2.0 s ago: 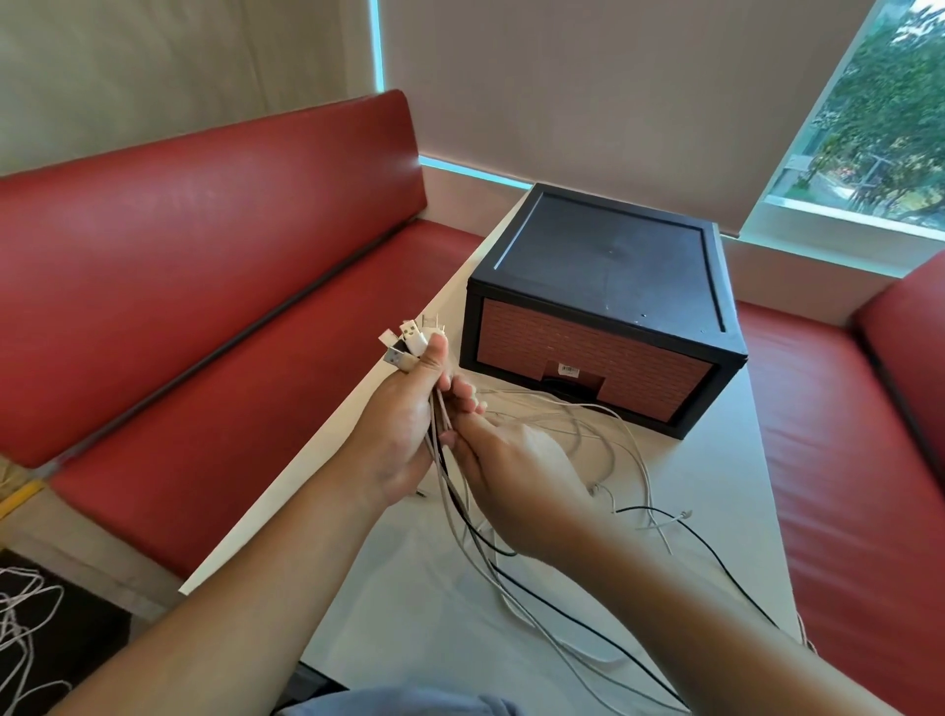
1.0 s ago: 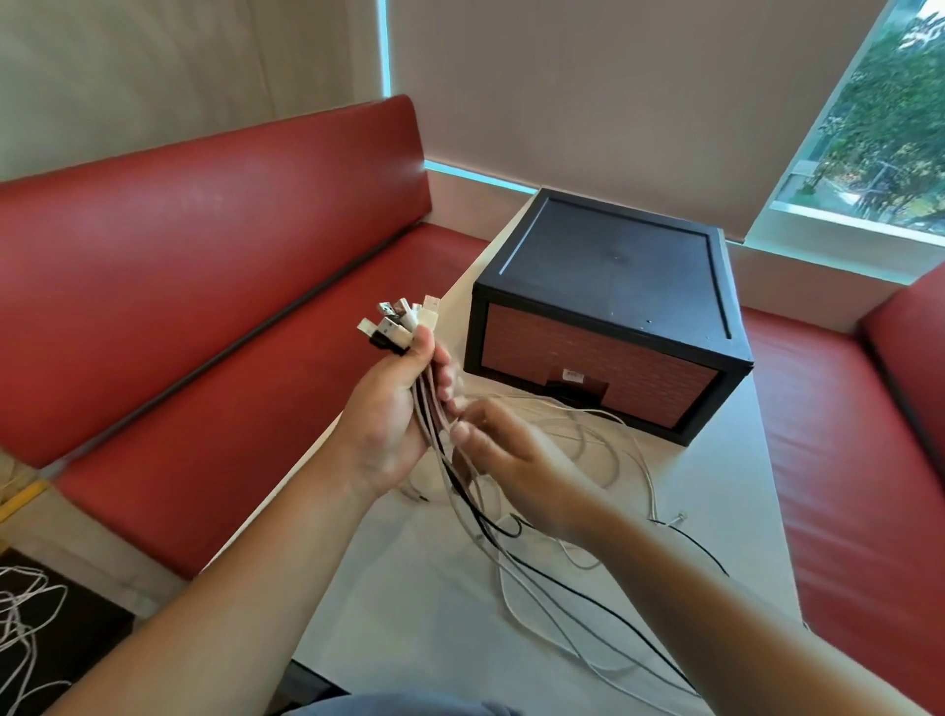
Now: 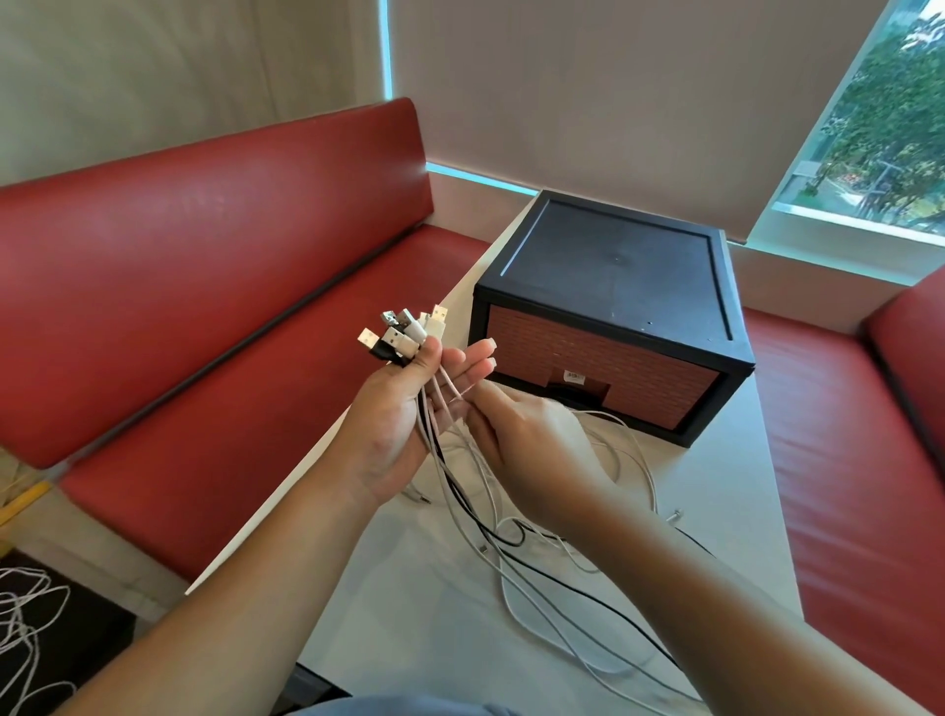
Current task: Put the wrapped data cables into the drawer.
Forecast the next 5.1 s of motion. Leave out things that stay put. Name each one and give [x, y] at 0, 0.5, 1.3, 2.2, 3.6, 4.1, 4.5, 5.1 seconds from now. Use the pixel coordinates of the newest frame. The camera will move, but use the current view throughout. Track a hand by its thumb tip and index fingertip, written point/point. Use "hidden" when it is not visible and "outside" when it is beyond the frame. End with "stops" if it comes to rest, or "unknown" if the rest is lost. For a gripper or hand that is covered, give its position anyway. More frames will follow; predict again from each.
bundle of black and white data cables: [440, 455] [417, 436] [383, 425] [369, 423] [373, 494] [367, 498] [360, 483] [376, 440]
left hand: [436, 336]/[464, 359] [364, 296]/[384, 318] [279, 267]/[295, 279] [248, 223]/[274, 243] [420, 364]/[418, 393] [407, 365]/[402, 393] [394, 353]/[389, 382] [357, 238]/[351, 280]
right hand: [465, 402]/[467, 406] [496, 414]/[506, 433] [626, 445]/[643, 468] [632, 455]/[636, 479] [610, 402]/[622, 436] [653, 431]/[662, 465] [662, 457]/[654, 482] [705, 491]/[682, 458]

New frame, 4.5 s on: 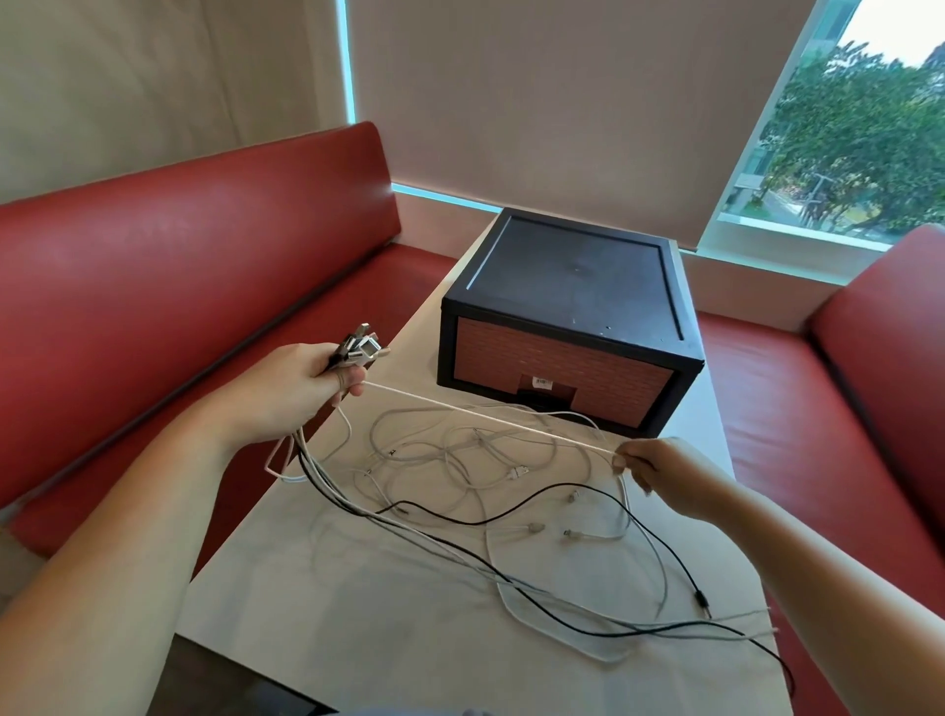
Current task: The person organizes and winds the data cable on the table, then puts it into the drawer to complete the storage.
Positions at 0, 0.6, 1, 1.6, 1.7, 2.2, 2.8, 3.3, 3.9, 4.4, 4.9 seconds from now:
bundle of black and white data cables: [337, 495] [350, 447] [339, 357] [399, 305] [411, 306] [474, 331] [486, 365] [429, 457] [366, 506] [359, 516] [367, 514]
white USB cable: [543, 464] [543, 464] [543, 464] [543, 464] [543, 464] [543, 464] [543, 464] [543, 464] [543, 464] [506, 450] [514, 415]
left hand: [365, 365]/[362, 393] [324, 256]/[320, 296] [278, 170]/[216, 229] [208, 122]/[169, 181] [238, 132]/[207, 178] [290, 152]/[263, 185] [307, 209]/[272, 234] [318, 255]/[270, 278] [344, 329]/[302, 344] [364, 369]/[326, 381] [375, 373]/[337, 387]
right hand: [626, 452]/[619, 476] [666, 481]/[645, 453] [327, 401]/[340, 397] [560, 359]/[569, 377] [588, 358]/[607, 379] [678, 404]/[712, 435] [754, 429]/[755, 433] [690, 568]/[689, 564] [530, 474]/[517, 461] [511, 471]/[504, 465] [521, 435]/[504, 424]

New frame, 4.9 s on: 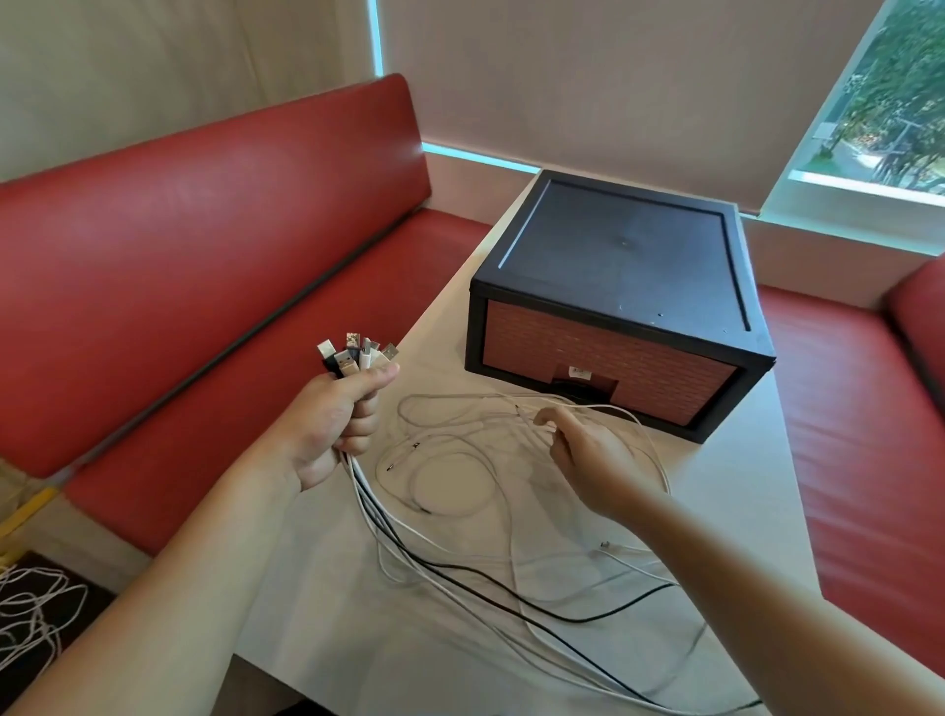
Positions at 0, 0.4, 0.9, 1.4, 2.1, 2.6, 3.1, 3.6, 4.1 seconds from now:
bundle of black and white data cables: [384, 527] [382, 526] [389, 522] [407, 506] [431, 504] [438, 497] [434, 491] [449, 486] [464, 488]
white USB cable: [549, 434] [557, 437] [560, 461] [628, 447] hidden hidden hidden [468, 581] [455, 584]
left hand: [394, 370]/[351, 387] [398, 367]/[354, 383] [407, 356]/[359, 379] [419, 317]/[394, 361] [426, 351]/[439, 361] [434, 333]/[462, 356] [426, 324]/[467, 356] [444, 336]/[475, 340] [455, 350]/[488, 331]
right hand: [556, 436]/[536, 422] [571, 417]/[538, 411] [584, 354]/[565, 350] [573, 234]/[549, 242] [486, 361]/[468, 350] [464, 369]/[452, 385] [468, 376]/[460, 398] [456, 380]/[447, 404] [459, 382]/[448, 405]

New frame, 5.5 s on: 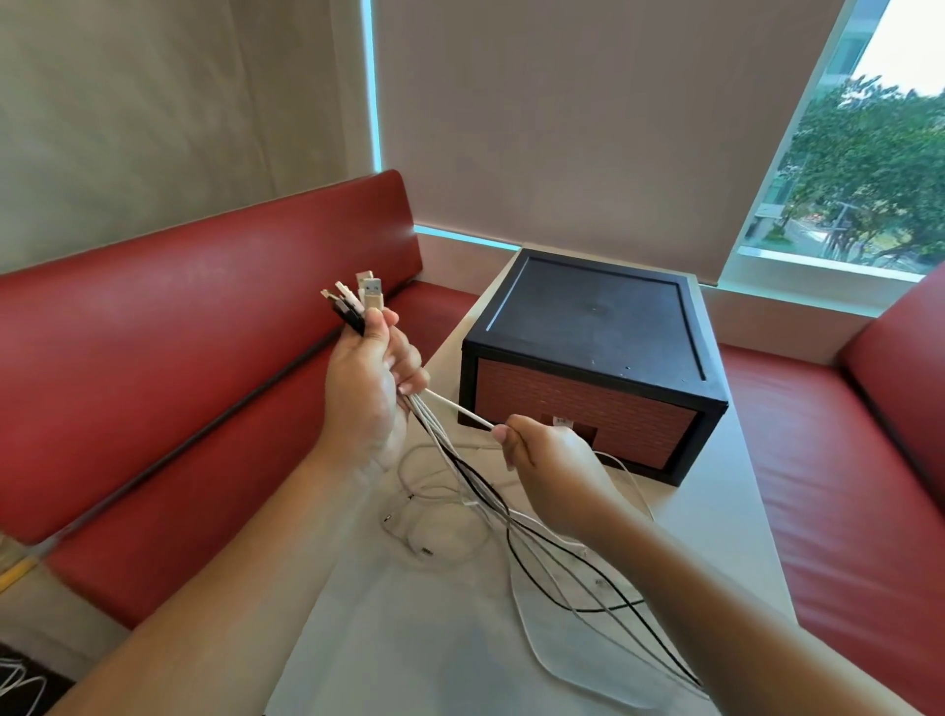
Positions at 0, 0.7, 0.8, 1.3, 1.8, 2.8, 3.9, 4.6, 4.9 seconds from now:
bundle of black and white data cables: [450, 455] [416, 438] [412, 438] [420, 438] [424, 456] [384, 441] [384, 421] [352, 436] [377, 480]
white USB cable: [480, 421] [487, 416] [494, 419] [488, 450] [466, 409] [490, 406] [477, 444] [501, 386] [527, 390]
left hand: [378, 306]/[398, 322] [303, 265]/[324, 281] [299, 263]/[320, 280] [312, 254]/[332, 274] [323, 281]/[345, 296] [238, 243]/[260, 262] [234, 217]/[260, 236] [212, 212]/[238, 234] [421, 301]/[397, 305]
right hand: [496, 420]/[510, 460] [578, 451]/[589, 487] [594, 459]/[604, 494] [538, 518]/[524, 503] [479, 420]/[510, 449] [607, 453]/[611, 494] [586, 530]/[576, 537] [605, 506]/[599, 525] [559, 442]/[553, 465]

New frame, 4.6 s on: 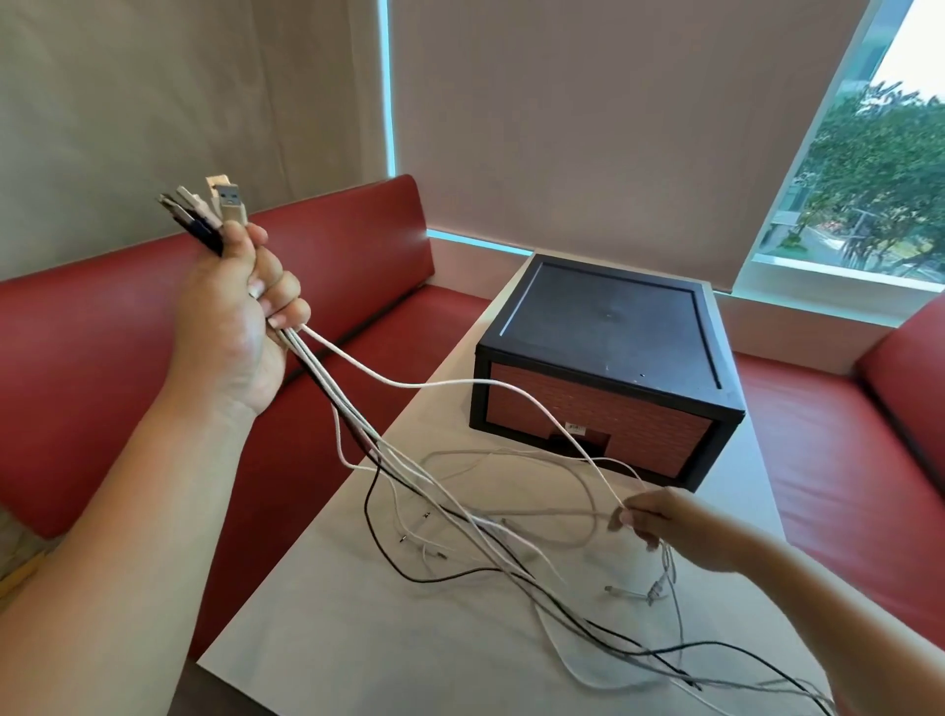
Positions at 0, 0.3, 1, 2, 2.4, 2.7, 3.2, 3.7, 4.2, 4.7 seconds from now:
bundle of black and white data cables: [369, 438] [394, 482] [448, 481] [412, 442] [386, 443] [358, 454] [372, 473] [410, 483] [387, 449] [384, 457]
white USB cable: [517, 391] [543, 396] [522, 379] [493, 365] [480, 355] [525, 257] [575, 267] [515, 343] [494, 317] [522, 315]
left hand: [239, 216]/[264, 238] [440, 306]/[416, 309] [496, 342]/[487, 322] [404, 267]/[378, 278] [354, 254]/[327, 257] [331, 281]/[323, 281] [358, 304]/[365, 293] [464, 339]/[462, 353] [355, 249]/[368, 266] [354, 263]/[366, 278]
right hand: [618, 513]/[612, 533] [575, 448]/[569, 472] [534, 406]/[538, 438] [572, 442]/[569, 468] [577, 455]/[570, 479] [629, 341]/[596, 353] [610, 309]/[582, 318] [518, 364]/[513, 380] [552, 466]/[543, 482] [600, 419]/[600, 435]

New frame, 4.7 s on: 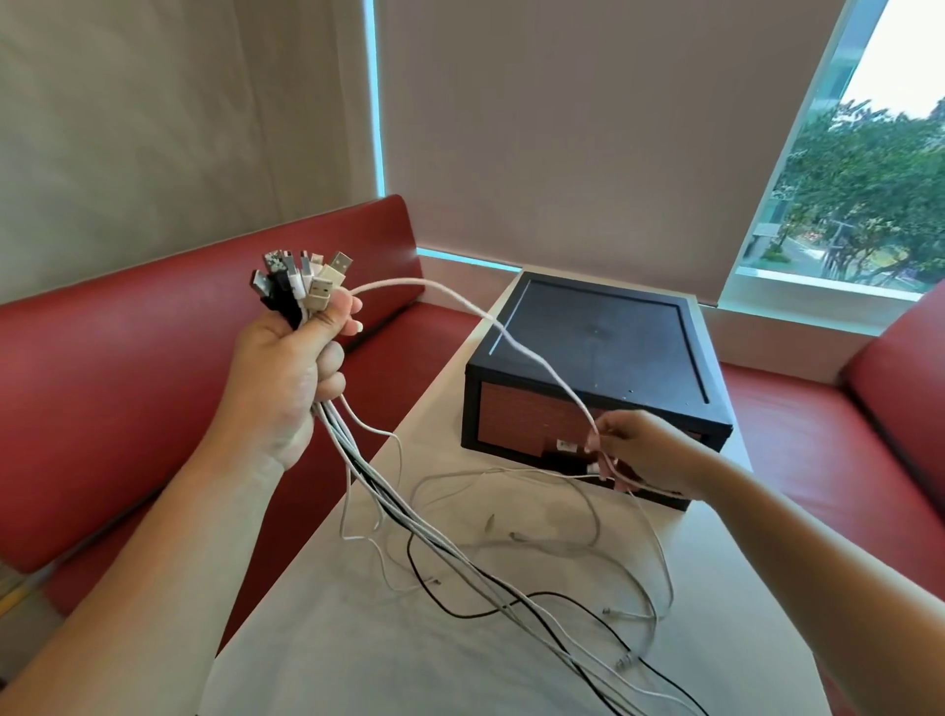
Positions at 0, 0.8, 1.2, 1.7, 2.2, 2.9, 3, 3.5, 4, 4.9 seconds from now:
bundle of black and white data cables: [372, 484] [378, 521] [362, 530] [350, 527] [365, 542] [350, 540] [343, 546] [378, 550] [384, 556] [411, 546]
white USB cable: [509, 337] [461, 387] [480, 396] [482, 395] [464, 393] [476, 397] [473, 400] [476, 420] [494, 405] [483, 421]
left hand: [340, 291]/[353, 305] [423, 368]/[431, 375] [396, 377]/[401, 383] [369, 373]/[378, 371] [403, 395]/[411, 387] [379, 399]/[386, 394] [372, 397]/[375, 402] [441, 400]/[449, 378] [428, 408]/[438, 422] [435, 393]/[452, 371]
right hand: [590, 437]/[590, 453] [483, 387]/[505, 427] [556, 401]/[577, 433] [599, 424]/[606, 451] [501, 401]/[538, 440] [568, 393]/[588, 440] [565, 408]/[588, 446] [516, 429]/[546, 456] [540, 397]/[572, 438] [533, 416]/[565, 447]

